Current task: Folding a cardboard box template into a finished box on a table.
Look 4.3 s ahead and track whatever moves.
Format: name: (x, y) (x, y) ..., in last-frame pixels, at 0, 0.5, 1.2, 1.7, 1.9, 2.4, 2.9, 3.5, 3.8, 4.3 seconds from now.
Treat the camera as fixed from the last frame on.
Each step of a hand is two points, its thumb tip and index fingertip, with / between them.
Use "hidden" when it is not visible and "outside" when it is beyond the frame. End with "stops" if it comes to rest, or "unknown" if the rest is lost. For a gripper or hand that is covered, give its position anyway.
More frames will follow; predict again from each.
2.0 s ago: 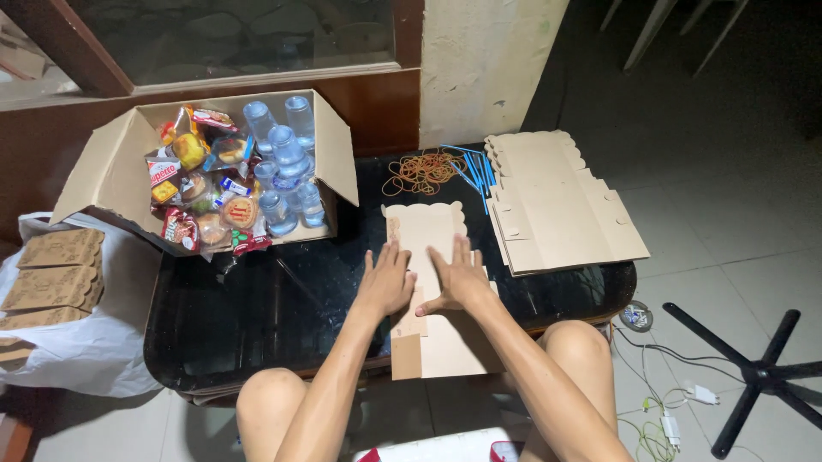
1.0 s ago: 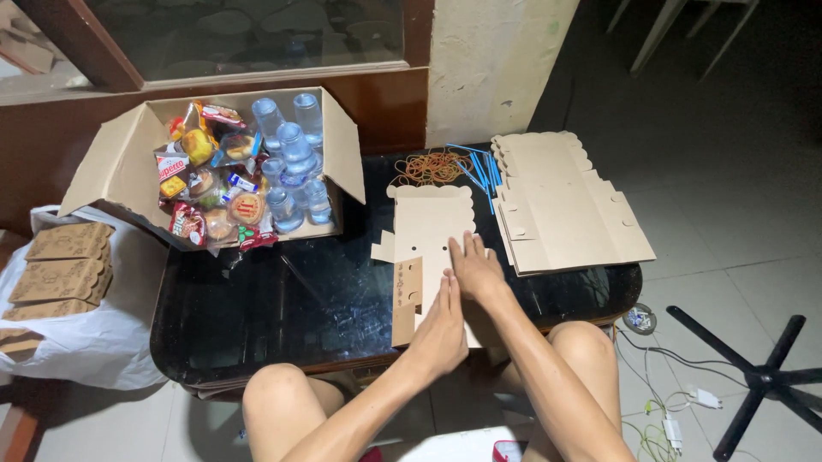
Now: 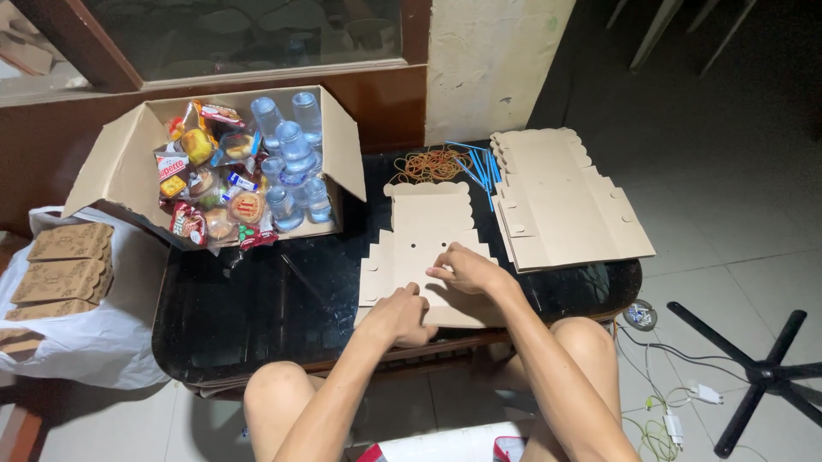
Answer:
left hand: (436, 332)/(421, 319) (407, 309)/(408, 308) (420, 304)/(415, 306) (444, 302)/(445, 301) (441, 304)/(440, 304) (440, 306)/(443, 305) (446, 311)/(449, 301) (465, 297)/(452, 259) stops
right hand: (428, 271)/(437, 274) (448, 311)/(452, 306) (469, 311)/(468, 294) (465, 308)/(468, 296) (464, 309)/(469, 296) (464, 292)/(462, 272) (443, 275)/(440, 256) (460, 256)/(469, 252) (475, 259)/(484, 251) (471, 256)/(478, 251)

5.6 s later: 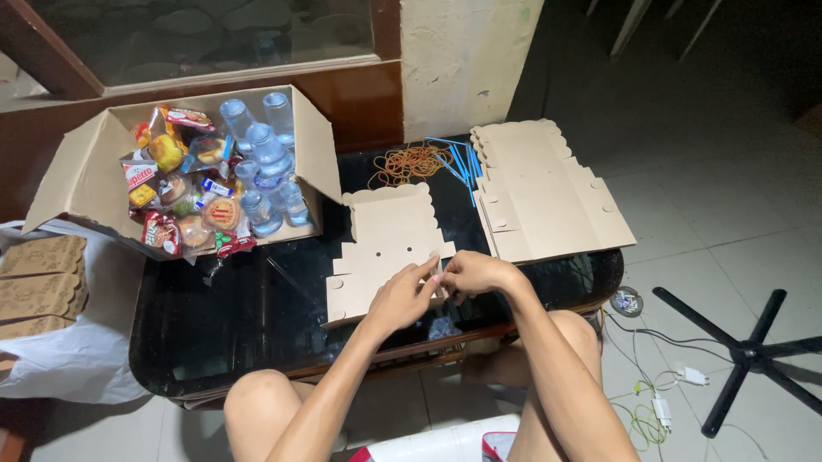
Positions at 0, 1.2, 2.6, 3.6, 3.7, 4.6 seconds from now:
left hand: (437, 279)/(436, 260) (433, 282)/(436, 285) (435, 285)/(439, 288) stops

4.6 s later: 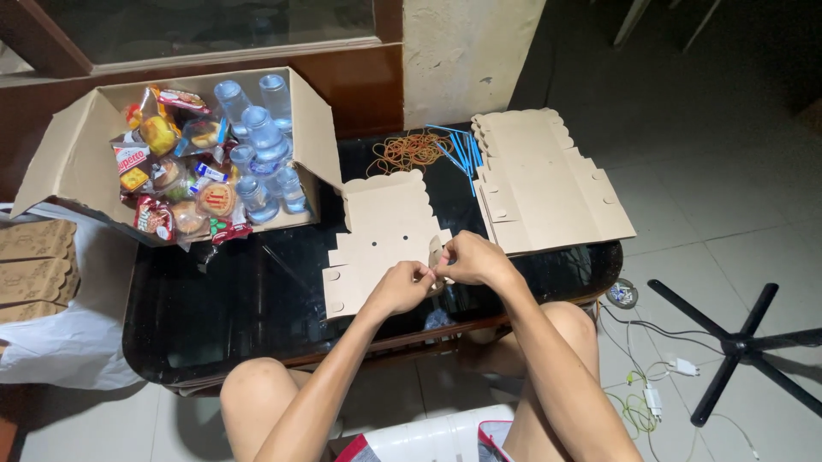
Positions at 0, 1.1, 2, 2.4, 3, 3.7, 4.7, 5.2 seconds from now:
brown cardboard box template: (390, 245) (391, 245) (390, 247) (389, 248) (408, 239) stops
left hand: (434, 278)/(436, 282) (430, 283)/(431, 287) (415, 297)/(418, 297) (413, 301)/(410, 300) (404, 301)/(401, 298) (381, 307)/(384, 297) (373, 286)/(374, 268) (379, 289)/(364, 255)
right hand: (433, 274)/(445, 274) (424, 279)/(440, 262) (428, 305)/(435, 288) (438, 302)/(442, 296) (422, 299)/(421, 259) (425, 307)/(422, 294) (382, 299)/(395, 297) (384, 278)/(394, 283)

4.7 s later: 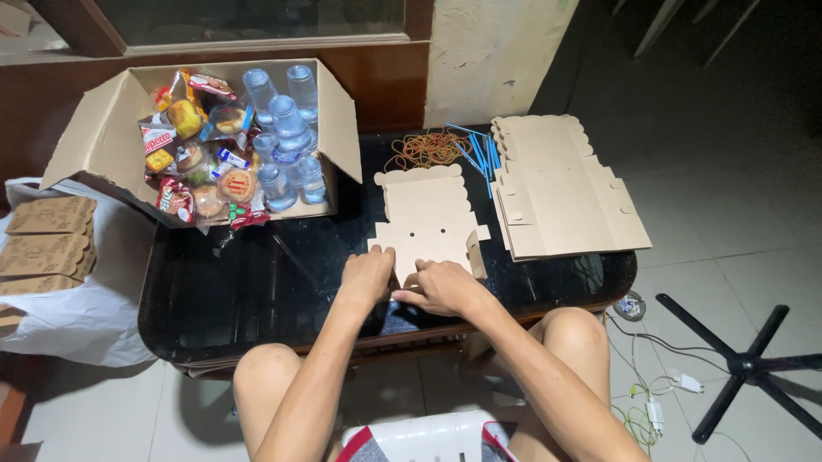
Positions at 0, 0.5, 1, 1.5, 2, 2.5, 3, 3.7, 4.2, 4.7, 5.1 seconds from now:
left hand: (386, 281)/(388, 264) (391, 285)/(378, 250) (384, 269)/(365, 246) (391, 254)/(376, 250) (397, 258)/(397, 269) (389, 281)/(388, 269) (392, 279)/(382, 255) (396, 283)/(387, 258) (390, 277)/(382, 253) stops
right hand: (396, 294)/(408, 293) (400, 274)/(408, 279) (403, 273)/(410, 279) (401, 274)/(408, 275) (398, 275)/(404, 273) (401, 275)/(404, 282) (407, 276)/(407, 280) (408, 275)/(408, 279) (408, 275)/(405, 278) (407, 269)/(404, 274) (405, 267)/(405, 273)

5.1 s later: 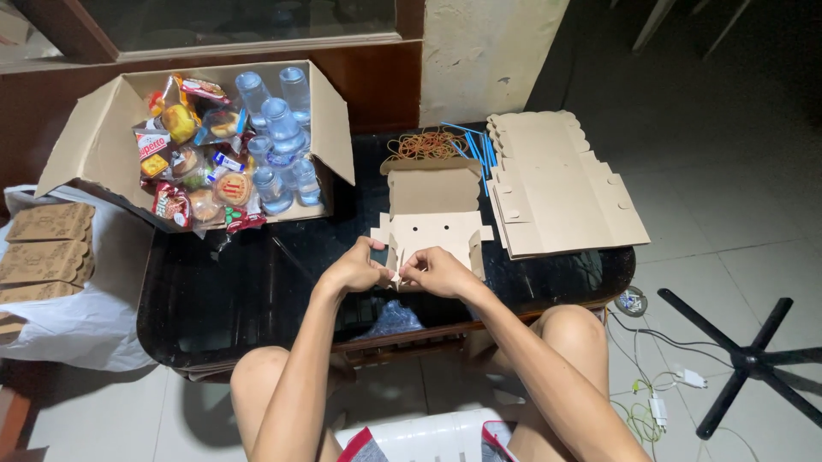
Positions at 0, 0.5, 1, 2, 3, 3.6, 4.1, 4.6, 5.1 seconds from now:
left hand: (391, 276)/(380, 249) (393, 279)/(379, 252) (394, 281)/(382, 253) (395, 282)/(382, 256) (396, 281)/(383, 261) (396, 270)/(384, 257) (402, 271)/(392, 259) (406, 271)/(396, 262) (377, 253)/(372, 247)
right hand: (402, 267)/(402, 273) (403, 273)/(402, 277) (401, 272)/(399, 277) (404, 271)/(400, 274) (404, 276)/(400, 272) (403, 279)/(405, 280) (406, 276)/(413, 280) (405, 287)/(408, 281) (412, 286)/(415, 267)

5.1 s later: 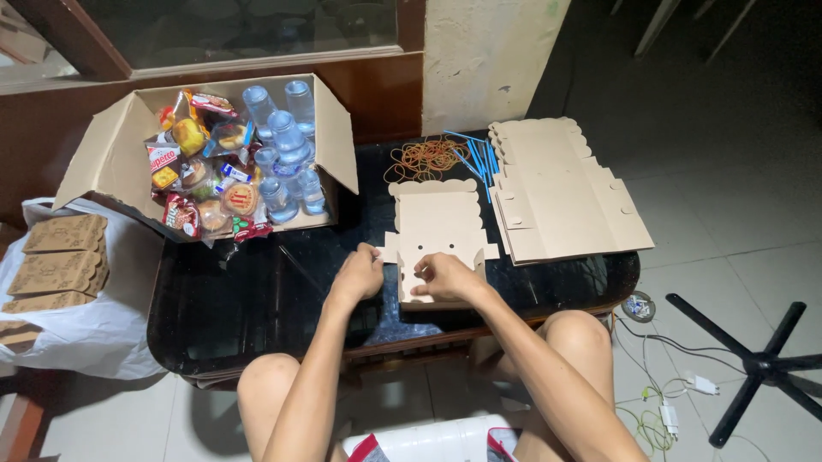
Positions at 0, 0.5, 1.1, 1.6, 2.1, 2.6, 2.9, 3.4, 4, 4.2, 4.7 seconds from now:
left hand: (380, 260)/(375, 254) (383, 267)/(380, 251) (383, 264)/(394, 243) (388, 258)/(393, 249) (390, 259)/(394, 256) (391, 259)/(394, 259) (391, 260)/(394, 259) (389, 260)/(401, 250) stops
right hand: (414, 293)/(418, 273) (420, 285)/(408, 258) (416, 290)/(407, 254) (416, 288)/(407, 254) (408, 280)/(406, 250) (403, 285)/(399, 254) (407, 284)/(399, 255) (479, 243)/(477, 234) (491, 247)/(482, 245) (482, 244)/(471, 237) (484, 254)/(463, 256)

